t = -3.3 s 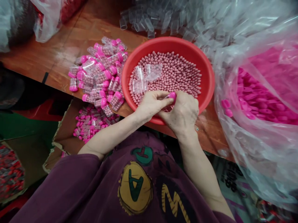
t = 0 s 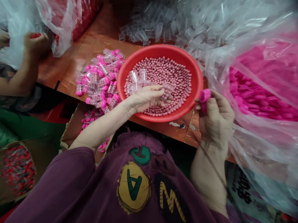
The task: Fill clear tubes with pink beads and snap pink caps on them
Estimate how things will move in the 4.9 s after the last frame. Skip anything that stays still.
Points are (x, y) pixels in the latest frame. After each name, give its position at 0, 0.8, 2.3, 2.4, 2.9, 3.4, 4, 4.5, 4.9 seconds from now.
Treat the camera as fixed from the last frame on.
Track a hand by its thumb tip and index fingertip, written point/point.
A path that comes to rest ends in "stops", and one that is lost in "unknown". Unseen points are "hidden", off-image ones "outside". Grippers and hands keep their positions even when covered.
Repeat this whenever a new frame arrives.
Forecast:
clear plastic tube: (167, 92) (160, 95) (158, 97) (158, 96) (159, 97) hidden hidden hidden hidden
pink cap: (205, 96) (167, 91) (167, 95) (167, 94) (166, 94) hidden hidden hidden hidden
clear plastic tube: hidden hidden hidden hidden (150, 86) (153, 86) (168, 89) (183, 92) (172, 92)
left hand: (166, 91)/(175, 92) (166, 92)/(170, 95) (174, 94)/(168, 98) (172, 91)/(167, 97) (166, 90)/(165, 97) (111, 69)/(108, 58) (157, 86)/(159, 90) (181, 100)/(183, 94) (174, 95)/(177, 93)
right hand: (207, 98)/(207, 91) (171, 92)/(165, 93) (160, 102)/(166, 90) (157, 102)/(166, 89) (154, 105)/(163, 93) (156, 89)/(154, 88) (197, 95)/(193, 92) (230, 94)/(231, 94) (226, 86)/(227, 82)

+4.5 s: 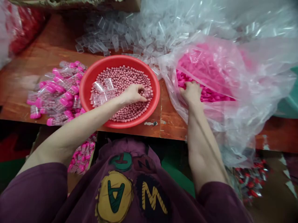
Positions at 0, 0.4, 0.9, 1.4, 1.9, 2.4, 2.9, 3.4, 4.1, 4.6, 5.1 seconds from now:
clear plastic tube: (146, 94) (135, 96) (128, 99) (125, 100) (127, 98) (126, 101) (122, 101) (126, 101) (121, 102) hidden hidden
pink cap: hidden (180, 83) (134, 88) (135, 88) (129, 93) (129, 96) (125, 97) (130, 97) (124, 98) hidden hidden
clear plastic tube: hidden hidden hidden hidden hidden hidden hidden hidden (109, 83) (108, 81) (119, 87)
left hand: (146, 101)/(146, 95) (136, 98)/(139, 96) (128, 101)/(130, 99) (127, 98)/(128, 98) (128, 96)/(128, 97) (131, 96)/(130, 99) (129, 97)/(128, 98) (133, 99)/(130, 100) (130, 95)/(128, 98) (100, 88)/(105, 86) unknown
right hand: (182, 88)/(182, 88) (175, 83)/(176, 80) (131, 90)/(133, 85) (133, 90)/(133, 86) (129, 93)/(129, 91) (131, 95)/(130, 94) (131, 102)/(122, 96) (123, 112)/(126, 90) (123, 107)/(124, 93) (120, 102)/(121, 96) (120, 93)/(120, 95)

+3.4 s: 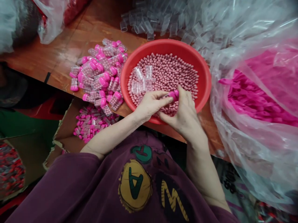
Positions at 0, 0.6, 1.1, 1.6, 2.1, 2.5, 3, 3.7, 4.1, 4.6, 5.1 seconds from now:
clear plastic tube: (168, 98) (158, 97) hidden hidden hidden hidden hidden hidden hidden hidden hidden
pink cap: (174, 95) (163, 93) hidden hidden hidden hidden hidden hidden hidden hidden hidden
clear plastic tube: hidden (149, 72) (149, 70) (157, 79) (163, 86) (172, 91) (167, 95) (187, 89) (177, 97) (167, 98) (171, 98)
pink cap: hidden hidden hidden hidden hidden hidden hidden (230, 103) (192, 89) (188, 87) (176, 91)
left hand: (181, 98)/(174, 97) (177, 92)/(170, 95) (142, 77)/(147, 75) unknown
right hand: (158, 108)/(171, 85) (157, 103)/(163, 87) (156, 97)/(156, 90) (157, 86)/(155, 89) (176, 86)/(173, 80) (211, 104)/(205, 99) (262, 123)/(253, 117) (232, 108)/(233, 101) (199, 91)/(192, 85) (187, 90)/(182, 88) (179, 93)/(175, 91)

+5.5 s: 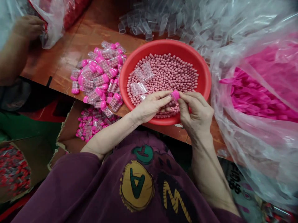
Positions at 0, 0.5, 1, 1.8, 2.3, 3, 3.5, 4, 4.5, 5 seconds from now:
clear plastic tube: (170, 100) (166, 99) (168, 100) (163, 100) hidden hidden hidden hidden hidden hidden
pink cap: (175, 95) (171, 95) (173, 96) (168, 96) (113, 60) hidden hidden hidden hidden hidden
clear plastic tube: hidden hidden hidden (147, 68) (149, 77) (161, 81) (178, 82) (198, 87) (207, 80) (173, 79)
left hand: (177, 95)/(179, 95) (174, 94)/(177, 96) (183, 98)/(177, 99) (182, 90)/(173, 98) (117, 58)/(114, 53) (120, 61)/(118, 49) (166, 85)/(167, 89) (188, 91)/(193, 85) (206, 91)/(203, 72) (169, 81)/(169, 82)
right hand: (179, 98)/(173, 96) (178, 103)/(170, 94) (160, 107)/(170, 91) (159, 102)/(166, 99) (156, 77)/(152, 80) (164, 84)/(165, 85) (173, 84)/(173, 87) (200, 89)/(200, 80) (207, 83)/(203, 81) (230, 94)/(227, 92)

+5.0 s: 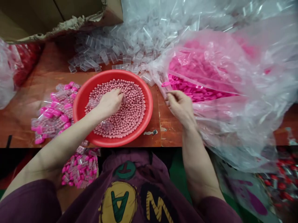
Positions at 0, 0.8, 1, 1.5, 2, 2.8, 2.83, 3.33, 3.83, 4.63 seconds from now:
clear plastic tube: (122, 97) (123, 103) (119, 109) (110, 117) (110, 117) (100, 122) (102, 121) (110, 120) hidden hidden
pink cap: hidden (162, 88) (135, 95) (122, 103) (115, 109) (116, 113) (117, 112) (119, 112) hidden hidden
clear plastic tube: hidden hidden hidden hidden hidden hidden hidden (97, 100) (102, 103) hidden
left hand: (121, 99)/(124, 99) (128, 102)/(133, 100) (123, 105)/(129, 105) (116, 110)/(122, 112) (119, 111)/(123, 110) (114, 114)/(119, 114) (115, 114)/(119, 114) (121, 111)/(120, 115) (56, 104)/(48, 97) (121, 106)/(125, 109)
right hand: (165, 95)/(164, 94) (156, 89)/(160, 80) (133, 96)/(133, 89) (123, 107)/(120, 104) (116, 110)/(115, 108) (121, 115)/(120, 103) (119, 118)/(118, 105) (115, 122)/(119, 111) (107, 110)/(107, 104) (167, 85)/(167, 87)

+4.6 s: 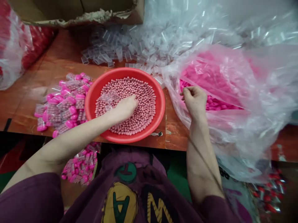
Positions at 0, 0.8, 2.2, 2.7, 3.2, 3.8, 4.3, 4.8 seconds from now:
clear plastic tube: hidden (137, 108) (127, 114) (125, 116) (122, 119) (127, 117) (127, 115) (131, 117)
pink cap: hidden (157, 90) (129, 107) (128, 110) (128, 110) (132, 108) (134, 108) (135, 109)
left hand: (132, 105)/(135, 108) (137, 106)/(142, 103) (132, 109)/(133, 111) (130, 110)/(131, 109) (131, 108)/(130, 114) (131, 110)/(130, 114) (135, 112)/(133, 109) (134, 107)/(136, 113)
right hand: (180, 90)/(179, 92) (149, 101)/(148, 97) (130, 109)/(130, 106) (133, 116)/(127, 109) (128, 107)/(129, 101) (125, 123)/(130, 103) (128, 122)/(134, 101) (127, 120)/(133, 106)

